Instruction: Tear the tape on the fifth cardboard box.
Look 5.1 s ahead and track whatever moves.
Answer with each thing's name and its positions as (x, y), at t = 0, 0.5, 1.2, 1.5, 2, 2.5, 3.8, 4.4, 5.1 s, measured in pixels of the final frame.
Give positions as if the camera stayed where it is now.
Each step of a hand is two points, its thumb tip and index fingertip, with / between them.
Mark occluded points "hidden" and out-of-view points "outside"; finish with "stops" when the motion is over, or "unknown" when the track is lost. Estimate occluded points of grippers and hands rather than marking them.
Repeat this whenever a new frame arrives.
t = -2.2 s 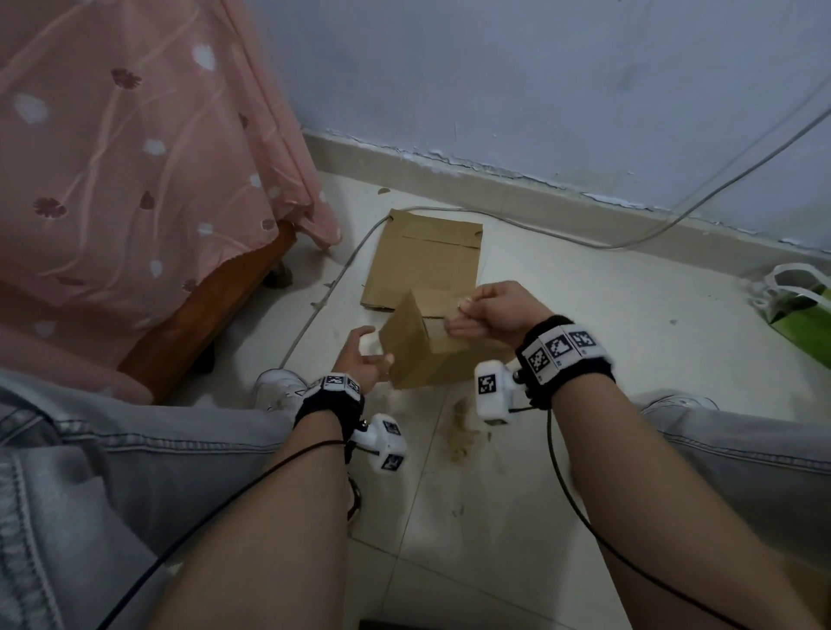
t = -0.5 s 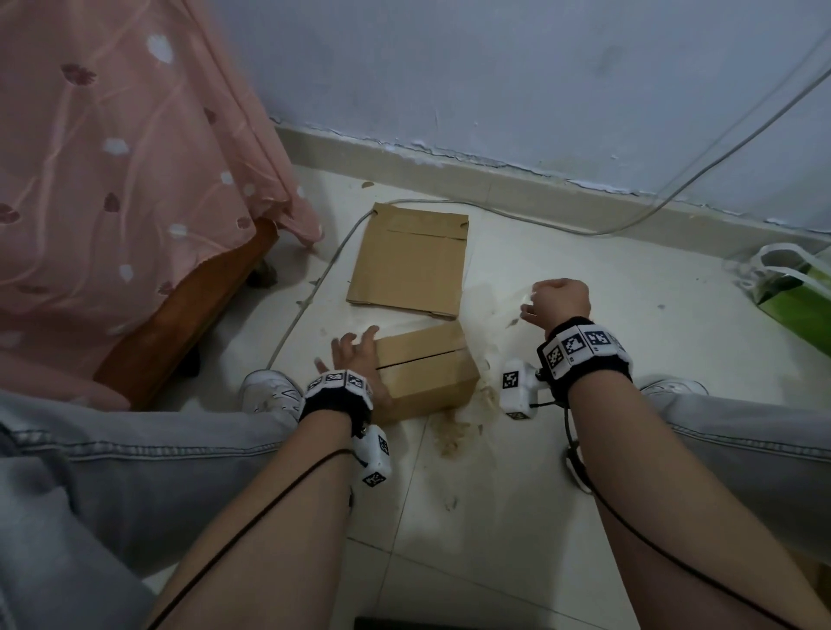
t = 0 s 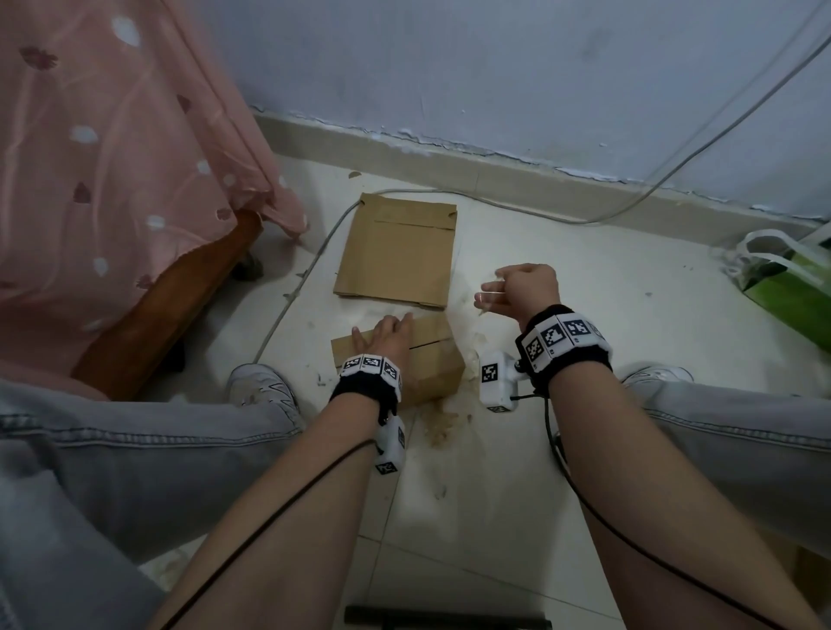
small brown cardboard box: (413, 361) (413, 353) (404, 330) (401, 339) (402, 338) (403, 334) (397, 340) (388, 350) (387, 349)
clear tape strip: (467, 316) (466, 309) (546, 270) (494, 328) (470, 363) (466, 359) hidden hidden hidden
left hand: (416, 389)/(406, 314) (404, 385)/(383, 314) (387, 366)/(349, 289) (386, 375)/(351, 301) (388, 373)/(353, 302) (390, 369)/(354, 300) (384, 319)/(354, 314) (390, 320)/(352, 331) (388, 320)/(353, 330)
right hand: (507, 286)/(496, 277) (539, 296)/(525, 292) (579, 257)/(571, 252) (509, 303)/(520, 309) (493, 354)/(491, 372) (486, 386)/(484, 393) (414, 307)/(422, 282) (397, 313)/(410, 311) (397, 315)/(409, 314)

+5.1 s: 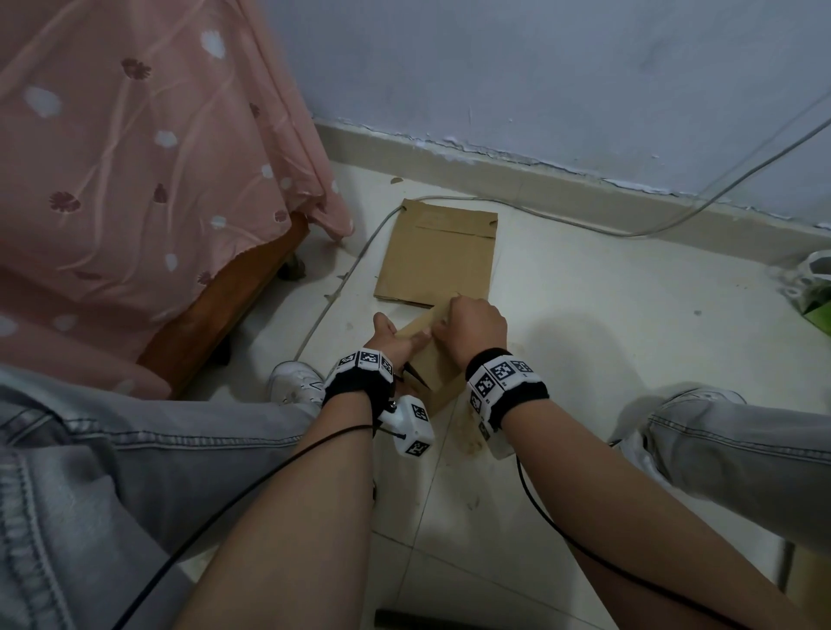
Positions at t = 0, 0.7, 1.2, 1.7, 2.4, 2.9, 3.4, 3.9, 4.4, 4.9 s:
small brown cardboard box: (430, 355) (436, 351) (434, 353) (436, 352) (437, 353) (444, 351) (451, 351) (459, 351) (459, 351) (441, 353)
left hand: (432, 326)/(396, 334) (435, 329)/(396, 336) (436, 326)/(397, 332) (436, 328)/(398, 334) (433, 329)/(397, 333) (432, 326)/(397, 332) (433, 332)/(412, 325) (468, 302)/(463, 301) (437, 295)/(439, 305) (359, 315)/(382, 311)
right hand: (441, 321)/(453, 320) (462, 314)/(461, 315) (445, 320)/(457, 323) (445, 323)/(458, 326) (449, 322)/(459, 322) (491, 302)/(478, 310) (500, 304)/(492, 306) (470, 305)/(475, 312) (466, 294)/(469, 298) (461, 333)/(464, 288)

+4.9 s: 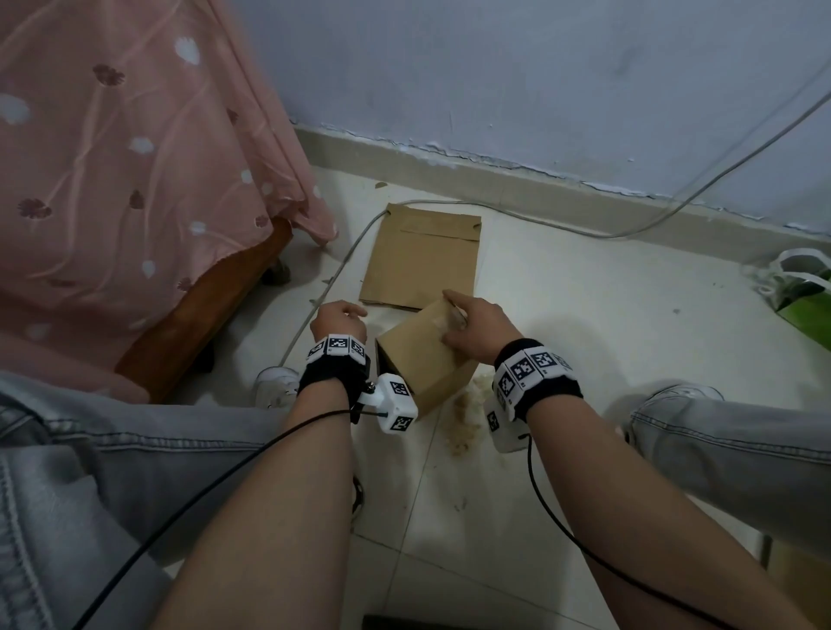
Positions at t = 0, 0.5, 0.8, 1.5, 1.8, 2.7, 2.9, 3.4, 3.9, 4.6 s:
left hand: (342, 319)/(365, 315) (339, 333)/(339, 332) (348, 346)/(352, 352) (340, 357)/(352, 348) (362, 337)/(362, 338) (335, 345)/(345, 340) (349, 343)/(354, 341) (336, 327)/(350, 321) (352, 327)/(363, 322) (409, 342)/(398, 325)
right hand: (444, 334)/(446, 291) (442, 329)/(446, 320) (433, 341)/(443, 326) (443, 332)/(445, 328) (433, 338)/(441, 329) (435, 324)/(444, 324) (437, 322)/(440, 316) (476, 298)/(483, 316) (426, 348)/(434, 320) (417, 347)/(430, 331)

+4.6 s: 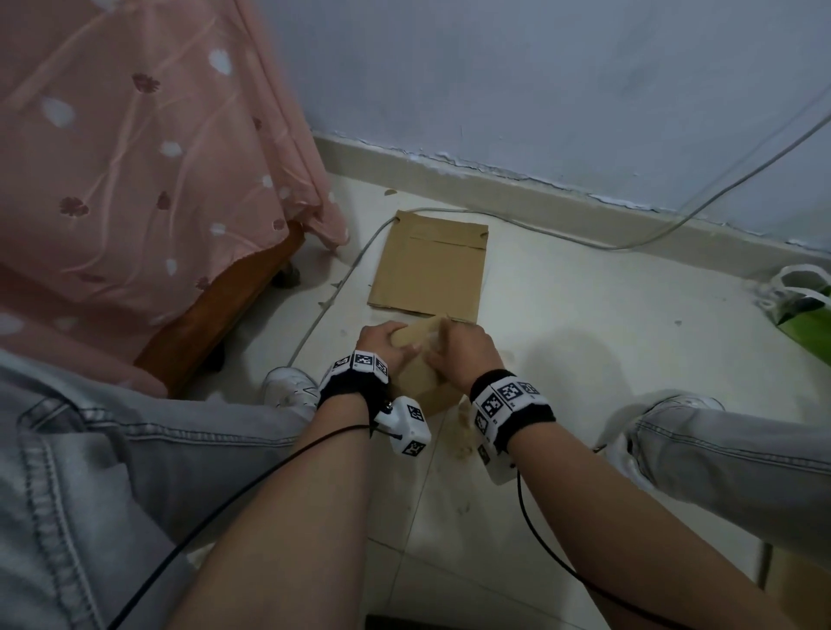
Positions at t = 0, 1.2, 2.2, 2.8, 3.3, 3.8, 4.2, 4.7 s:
small brown cardboard box: (423, 364) (424, 363) (423, 359) (433, 364) (442, 363) (452, 337) (440, 355) (441, 346)
clear tape strip: hidden hidden hidden (465, 338) (456, 334) (474, 312) (538, 319) (503, 321)
left hand: (417, 346)/(407, 329) (419, 344)/(410, 330) (421, 343)/(413, 330) (421, 344)/(418, 333) (456, 391)/(441, 313) (430, 375)/(406, 290) (410, 390)/(376, 322) (433, 379)/(408, 286)
right hand: (426, 350)/(439, 335) (429, 350)/(442, 344) (453, 338)/(455, 327) (499, 339)/(484, 323) (493, 332)/(481, 309) (514, 318)/(503, 302) (598, 323)/(596, 312) (550, 293)/(533, 284)

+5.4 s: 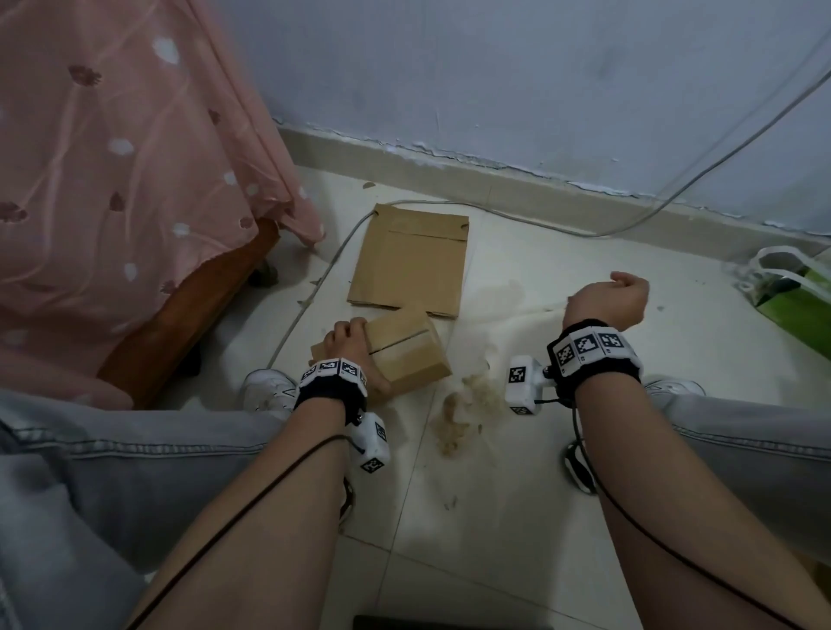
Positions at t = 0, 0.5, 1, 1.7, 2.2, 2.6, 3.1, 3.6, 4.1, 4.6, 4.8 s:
small brown cardboard box: (393, 355) (399, 347) (405, 356) (405, 330) (403, 350) stops
clear tape strip: (526, 312) (491, 341) (479, 370) hidden hidden hidden hidden hidden hidden hidden hidden
left hand: (388, 391)/(363, 329) (392, 386)/(364, 326) (393, 393)/(364, 328) (402, 337)/(371, 265) (428, 354)/(397, 274) (405, 386)/(390, 311) (407, 384)/(389, 309) stops
right hand: (617, 291)/(610, 276) (518, 341)/(508, 342) (506, 359)/(494, 354) (416, 293)/(428, 283) (408, 322)/(418, 295) (445, 327)/(439, 308) (420, 335)/(431, 324) (423, 329)/(434, 326) (427, 326)/(434, 309) (448, 326)/(438, 320) (422, 326)/(436, 336)

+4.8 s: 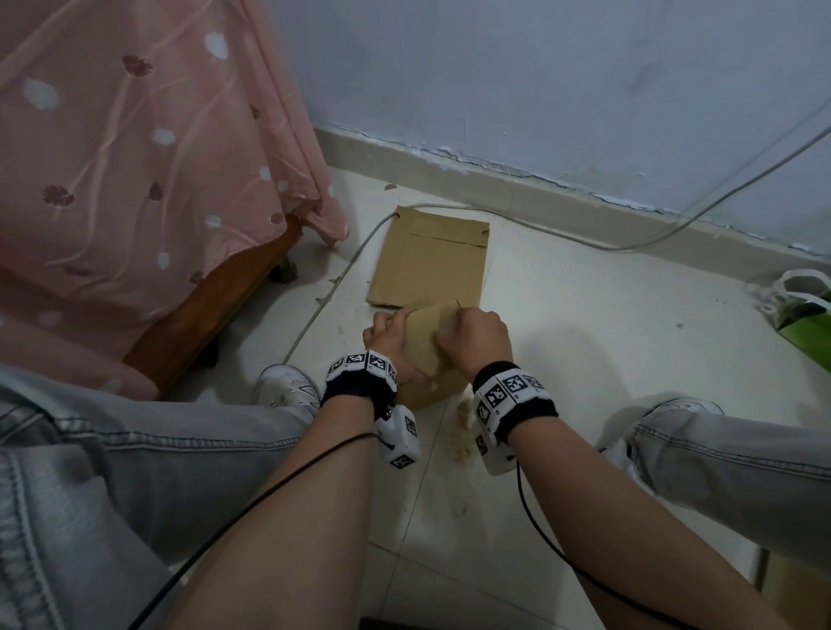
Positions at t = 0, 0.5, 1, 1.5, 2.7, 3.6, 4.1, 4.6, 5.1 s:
small brown cardboard box: (428, 352) (426, 352) (430, 351) (431, 349) (452, 333) (429, 373) (451, 362) (445, 372) (423, 357)
clear tape strip: hidden hidden hidden hidden (459, 299) (546, 305) (522, 297) (507, 302) (512, 316)
left hand: (431, 385)/(411, 312) (428, 383)/(411, 312) (431, 386)/(413, 312) (432, 382)/(411, 310) (440, 378)/(404, 285) (402, 407)/(361, 340) (432, 388)/(409, 314) (433, 396)/(426, 327) (403, 386)/(389, 318)
right hand: (445, 330)/(458, 341) (456, 328)/(458, 327) (455, 324)/(452, 319) (467, 320)/(465, 326) (476, 293)/(471, 294) (605, 299)/(595, 285) (563, 300)/(551, 286) (565, 293)/(552, 277) (587, 324)/(583, 310)

